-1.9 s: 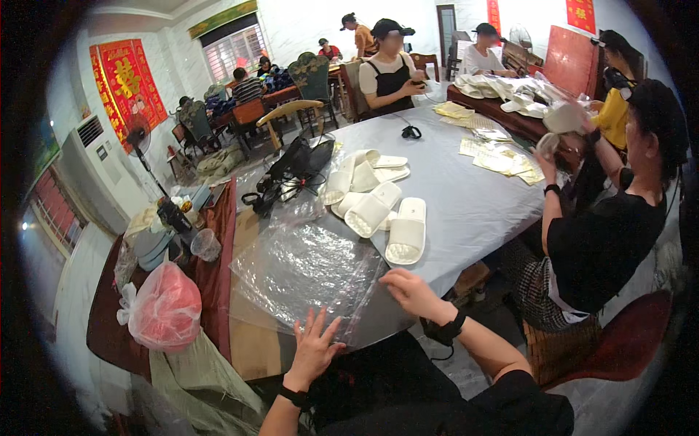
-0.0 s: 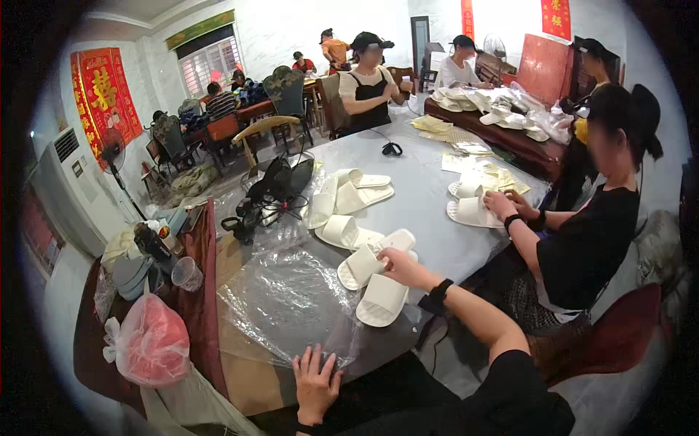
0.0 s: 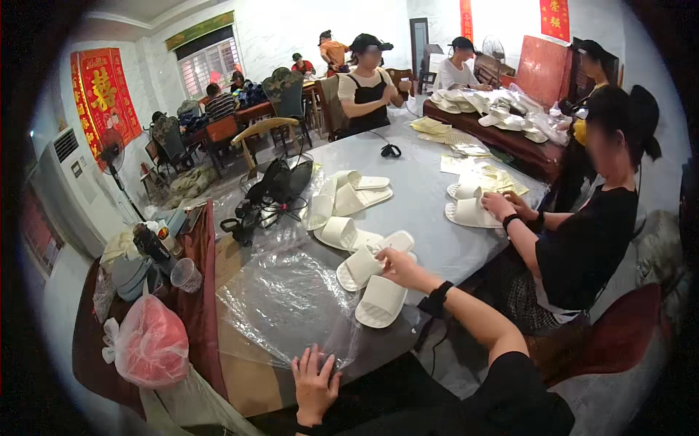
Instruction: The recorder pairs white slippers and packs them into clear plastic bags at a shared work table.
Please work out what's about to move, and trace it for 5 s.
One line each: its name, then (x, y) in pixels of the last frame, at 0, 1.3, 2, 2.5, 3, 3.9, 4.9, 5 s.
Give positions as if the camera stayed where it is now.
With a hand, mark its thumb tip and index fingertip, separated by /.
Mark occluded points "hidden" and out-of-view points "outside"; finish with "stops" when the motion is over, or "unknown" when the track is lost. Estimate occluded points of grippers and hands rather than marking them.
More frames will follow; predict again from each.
pair of white slippers: (379, 279) (385, 277) (391, 275) (383, 280) (382, 287) (377, 336) (372, 357) (373, 355)
left hand: (340, 373)/(332, 359) (329, 375)/(334, 356) (322, 377)/(331, 361) (327, 379)/(324, 366) (318, 386)/(325, 371) (334, 364)/(337, 347) (304, 358)/(305, 340) (306, 359)/(309, 341)
right hand: (382, 273)/(377, 261) (395, 266)/(390, 261) (393, 298)/(393, 288) (381, 303)/(382, 288) (383, 303)/(383, 296) (389, 354)/(377, 344) (404, 360)/(384, 360) (404, 359)/(388, 360)

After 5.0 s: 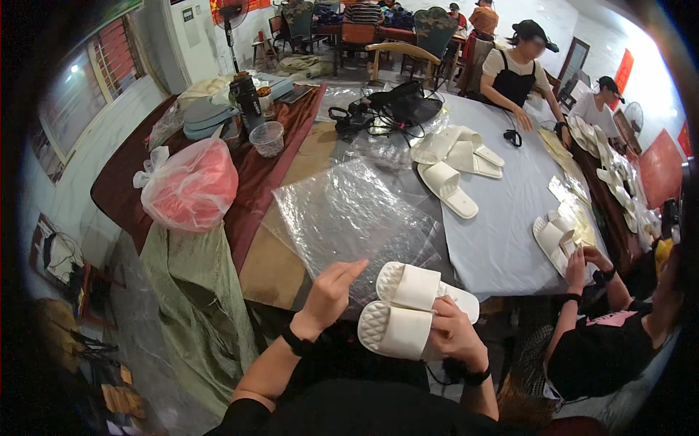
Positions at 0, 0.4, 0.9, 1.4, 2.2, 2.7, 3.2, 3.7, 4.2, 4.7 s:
pair of white slippers: (414, 311) (454, 301) (449, 310) (450, 304) (480, 279) (436, 302) (460, 291) (520, 314) (490, 306) (425, 262)
clear plastic bag: (352, 223) (352, 223) (356, 233) (364, 218) (352, 228) (355, 223) (362, 235) (373, 239) (353, 154) (370, 210)
left hand: (348, 277)/(364, 262) (364, 295)/(377, 275) (360, 293)/(364, 277) (346, 272)/(348, 269) (355, 318)/(374, 287) (348, 321)/(360, 285) (339, 299)/(348, 295) (353, 299)/(356, 295) (295, 255)/(301, 254) (357, 287)/(362, 287)
right hand: (429, 331)/(418, 322) (464, 319)/(461, 310) (460, 327)/(454, 317) (462, 319)/(455, 310) (490, 292)/(486, 290) (445, 317)/(441, 307) (473, 304)/(471, 296) (531, 318)/(530, 310) (497, 314)/(494, 307) (439, 280)/(435, 270)

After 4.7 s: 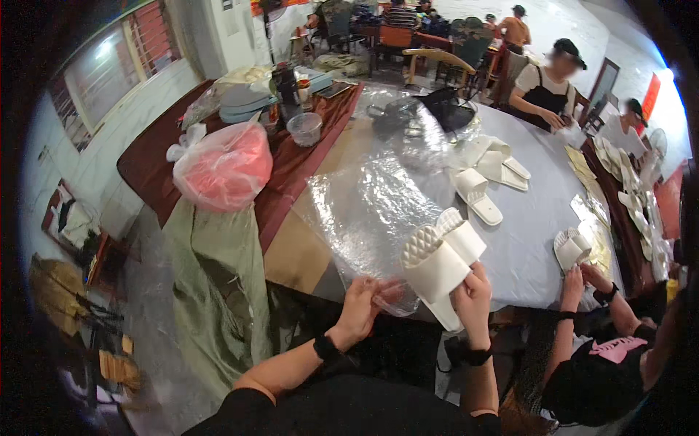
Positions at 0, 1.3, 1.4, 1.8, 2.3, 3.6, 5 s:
pair of white slippers: (444, 262) (428, 266) (438, 267) (424, 265) (459, 273) (486, 293) (486, 291)
clear plastic bag: (395, 207) (389, 232) (389, 232) (389, 232) (389, 232) (385, 238) (387, 226)
green woven sack: (218, 286) (214, 300) (228, 303) (222, 292) (233, 264) (229, 275) (229, 275)
left hand: (375, 280)/(380, 281) (213, 342)/(213, 340) (180, 322)/(178, 308) (186, 289)/(187, 276) (237, 284)/(223, 246) (374, 311)/(388, 289) (375, 316)/(390, 295)
right hand: (456, 280)/(453, 270) (434, 275)/(434, 264) (443, 277)/(443, 264) (422, 277)/(421, 268) (451, 288)/(456, 284) (494, 309)/(496, 296) (484, 317)/(493, 302)

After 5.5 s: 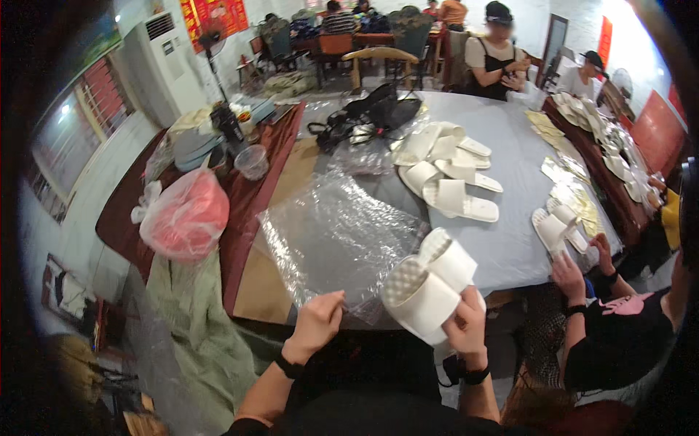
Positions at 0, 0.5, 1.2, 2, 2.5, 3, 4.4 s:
pair of white slippers: (435, 289) (456, 287) (424, 286) (464, 295) (437, 303) (448, 295) (396, 276)
clear plastic bag: (339, 242) (311, 217) (359, 228) (356, 249) (347, 239) (350, 241) (372, 260)
left hand: (340, 308)/(343, 295) (282, 277)/(289, 270) (350, 290)/(359, 274) (350, 319)/(369, 291) (325, 284)/(331, 266) (337, 294)/(346, 277) (385, 318)/(392, 298)
right hand: (446, 316)/(443, 297) (467, 307)/(468, 291) (434, 309)/(431, 295) (473, 322)/(472, 302) (454, 329)/(450, 306) (461, 319)/(460, 299) (397, 291)/(396, 279)

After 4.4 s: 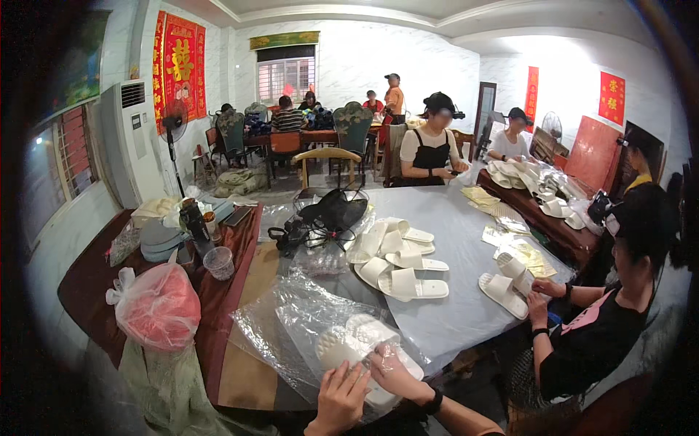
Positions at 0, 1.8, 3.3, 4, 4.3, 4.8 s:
pair of white slippers: (367, 354) (343, 331) (344, 335) (346, 339) stops
left hand: (364, 390)/(368, 373) (355, 411)/(374, 391) (328, 414)/(341, 398) (315, 385)/(314, 379) (317, 383)/(315, 358) (340, 384)/(348, 358)
right hand: (369, 368)/(367, 358) (343, 342)/(346, 323) (424, 380)/(401, 370) (408, 350)/(408, 346) (405, 359)/(402, 352) (398, 363)/(390, 354)

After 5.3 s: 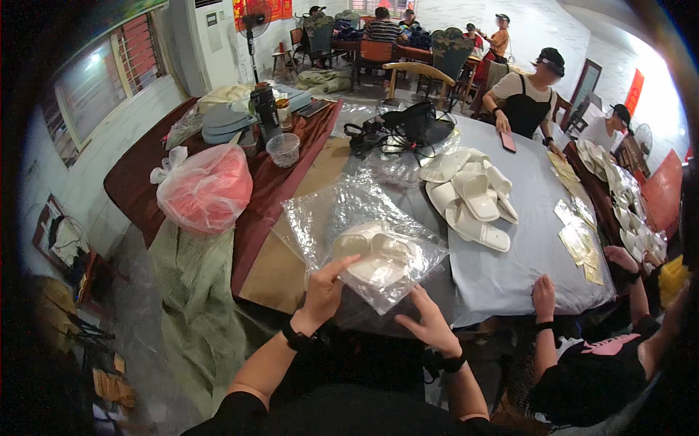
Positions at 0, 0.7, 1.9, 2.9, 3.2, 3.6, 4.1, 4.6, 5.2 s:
pair of white slippers: (377, 256) (150, 287) (220, 321) (160, 321) (190, 304) (223, 322) hidden hidden hidden
clear plastic bag: (379, 256) (135, 286) (220, 321) (159, 323) (190, 305) (225, 323) hidden hidden hidden
green woven sack: (202, 311) (202, 311) (202, 311) (190, 308) (199, 309) (211, 315) (188, 309) (222, 291) (222, 291)
left hand: (347, 272)/(358, 258) (126, 321)/(130, 306) (177, 312)/(180, 310) (165, 327)/(159, 327) (210, 315)/(201, 297) (251, 339)/(245, 328) (216, 346)/(215, 345) (299, 376)/(300, 349) (220, 299)/(216, 298)
right hand: (396, 319)/(405, 282) (400, 311)/(394, 293) (398, 320)/(393, 302) (416, 313)/(417, 298) (415, 314)/(417, 299) (413, 316)/(415, 300) (417, 313)/(414, 298) (402, 315)/(400, 297) (375, 306)/(379, 286)

